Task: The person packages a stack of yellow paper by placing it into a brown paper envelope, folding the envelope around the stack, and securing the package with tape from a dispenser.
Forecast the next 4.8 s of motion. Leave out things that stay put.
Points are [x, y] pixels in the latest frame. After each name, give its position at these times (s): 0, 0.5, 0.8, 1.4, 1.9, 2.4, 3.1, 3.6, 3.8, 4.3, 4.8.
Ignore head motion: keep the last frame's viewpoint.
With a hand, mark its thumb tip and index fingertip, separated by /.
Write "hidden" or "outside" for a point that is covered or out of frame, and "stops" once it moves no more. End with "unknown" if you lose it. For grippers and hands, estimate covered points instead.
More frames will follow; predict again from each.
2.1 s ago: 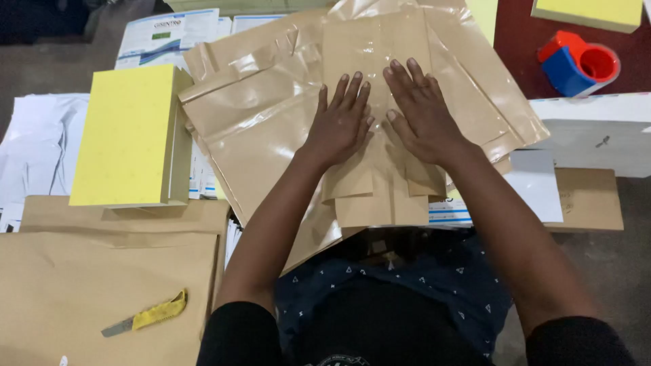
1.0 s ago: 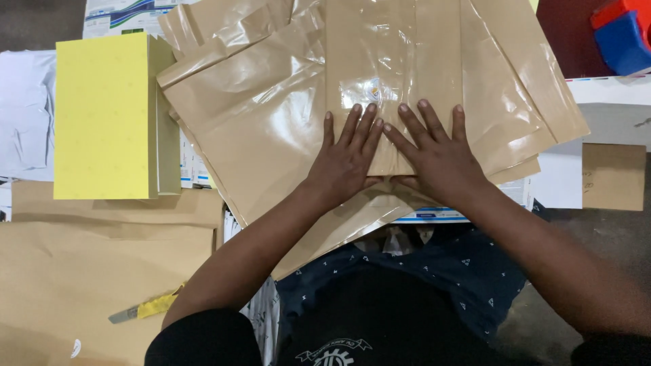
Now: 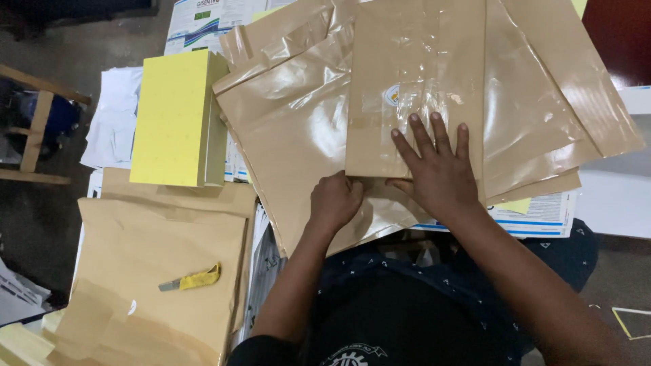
left hand: [358, 182]/[351, 185] [362, 214]/[351, 216] [462, 189]/[473, 132] [465, 186]/[476, 124] [466, 185]/[473, 122] [460, 187]/[474, 122] [450, 196]/[469, 125] [440, 165]/[475, 121] [437, 161]/[473, 123] [440, 163]/[473, 119] [374, 187]/[324, 154]
right hand: [390, 185]/[396, 130] [387, 183]/[395, 131] [401, 186]/[412, 156] [470, 190]/[484, 183] [446, 198]/[454, 204] [465, 188]/[474, 192] [439, 198]/[441, 194] [473, 216]/[461, 193] [437, 222]/[434, 198] [439, 218]/[427, 202] [425, 210]/[407, 182]

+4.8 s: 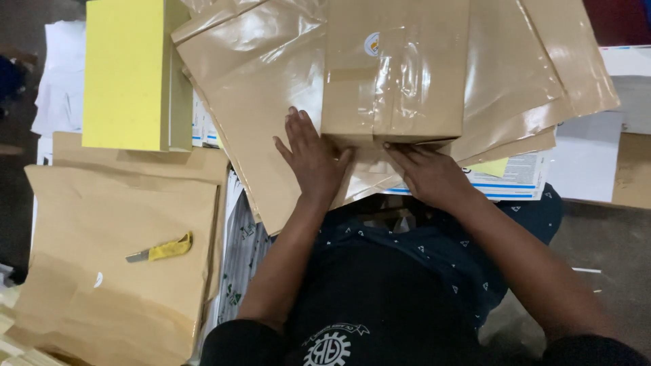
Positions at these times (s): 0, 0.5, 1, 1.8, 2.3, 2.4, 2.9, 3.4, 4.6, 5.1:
brown paper-wrapped package: [397, 49] [398, 46] [398, 40] [397, 48] [398, 51] [398, 49] [400, 49] [402, 47] [384, 45] [427, 24]
left hand: [354, 151]/[300, 114] [359, 142]/[329, 108] [333, 142]/[327, 140] [344, 174]/[353, 155] [353, 170]/[347, 149] [366, 167]/[350, 150] [363, 164]/[367, 156] [347, 171]/[355, 150] [343, 152]/[344, 144] unknown
right hand: [406, 175]/[388, 145] [403, 175]/[386, 147] [398, 161]/[369, 138] [409, 169]/[382, 143] [416, 174]/[395, 147] [414, 173]/[396, 147] [417, 170]/[400, 144] [422, 169]/[410, 145] [418, 164]/[413, 157] [409, 156]/[409, 144]

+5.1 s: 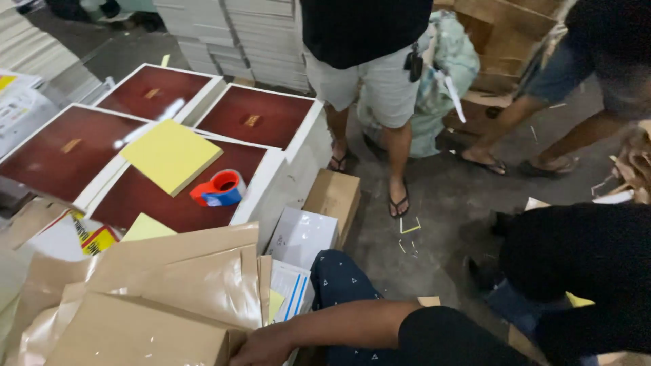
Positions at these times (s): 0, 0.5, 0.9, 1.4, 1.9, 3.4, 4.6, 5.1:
brown paper-wrapped package: [142, 338] outside outside outside [126, 365] [134, 361] [132, 365] outside
red and blue tape dispenser: [220, 189] [220, 189] [220, 189] [220, 189] [220, 189] hidden [220, 186] [305, 348]
right hand: outside [259, 365]/[240, 355] outside outside [222, 365]/[216, 365] [227, 359]/[220, 358] [226, 188]/[221, 184] [297, 338]/[290, 348]

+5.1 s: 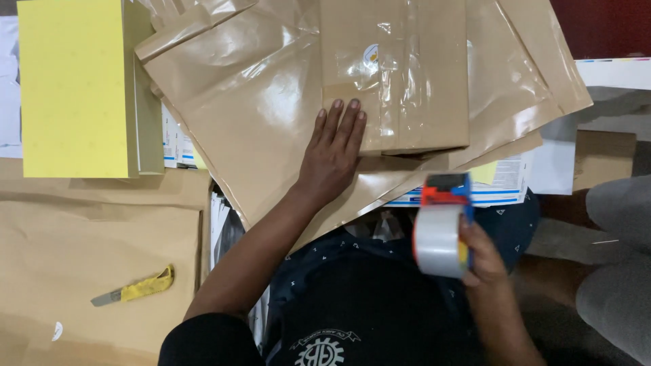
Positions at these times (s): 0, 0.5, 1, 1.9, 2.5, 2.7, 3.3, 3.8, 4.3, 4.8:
red and blue tape dispenser: [444, 226] [378, 213] [371, 189] [401, 184] [432, 238] [435, 211] [438, 191] [508, 190] [448, 266] [367, 286]
left hand: [356, 153]/[360, 113] [352, 143]/[362, 108] [360, 162]/[362, 114] [370, 155]/[362, 112] [412, 168]/[420, 104] [406, 148]/[415, 93] [395, 142]/[418, 93] [426, 156]/[418, 96] [418, 161]/[401, 151] [343, 226]/[351, 227]
right hand: [463, 224]/[441, 211] [383, 207]/[374, 194] [380, 179]/[365, 173] [429, 147]/[403, 132] [436, 219]/[415, 205] [430, 194]/[408, 186] [432, 181]/[412, 169] [520, 145]/[501, 112] [461, 264]/[453, 228] [384, 298]/[372, 220]

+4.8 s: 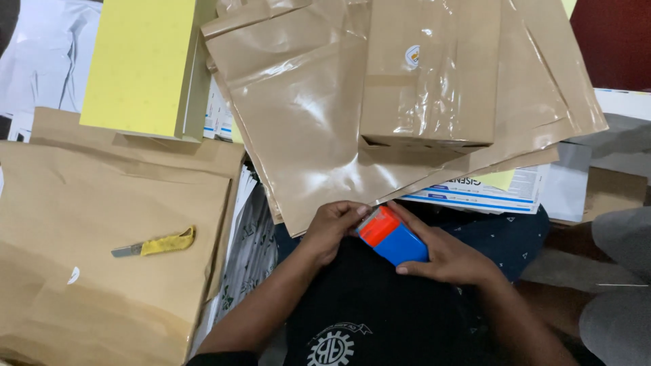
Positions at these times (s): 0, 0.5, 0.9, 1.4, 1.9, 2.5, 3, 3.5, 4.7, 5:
red and blue tape dispenser: [393, 237] [422, 189] [423, 194] [414, 222] [417, 250] [415, 188] [417, 186] [453, 181] [551, 158] [538, 167]
left hand: [363, 209]/[369, 212] [344, 146]/[346, 140] [355, 130]/[349, 117] [348, 192]/[378, 218] [357, 184]/[359, 174] [348, 140]/[349, 137] [355, 127]/[349, 122] [396, 149]/[406, 96] [399, 158]/[411, 86] [460, 191]/[478, 168]
right hand: [397, 272]/[393, 202] [403, 221]/[396, 175] [403, 220]/[396, 180] [402, 262]/[398, 196] [414, 293]/[408, 216] [407, 214]/[390, 174] [410, 216]/[392, 174] [435, 207]/[427, 170] [520, 184]/[525, 144] [497, 180]/[518, 146]

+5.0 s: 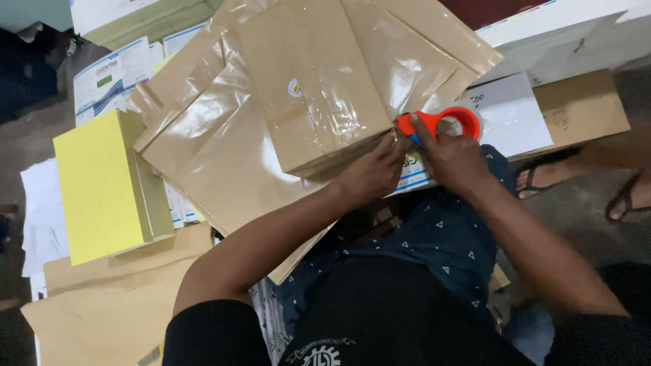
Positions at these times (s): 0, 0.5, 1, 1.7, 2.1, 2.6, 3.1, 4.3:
brown paper-wrapped package: [310, 81] [311, 74] [319, 62] [308, 79] [309, 78] [325, 88] [345, 75] [431, 93]
red and blue tape dispenser: [439, 126] [517, 56] outside outside stops
left hand: [391, 175]/[395, 149] [389, 147]/[390, 126] [386, 168]/[379, 126] [258, 147]/[277, 133] [274, 138]/[285, 126] [269, 134]/[295, 124] [268, 129]/[269, 113] unknown
right hand: [419, 151]/[415, 115] [478, 82]/[524, 24] outside [371, 97]/[368, 79] [370, 90]/[369, 71] [385, 69]/[369, 73] [426, 40]/[409, 63] [551, 146]/[502, 112]

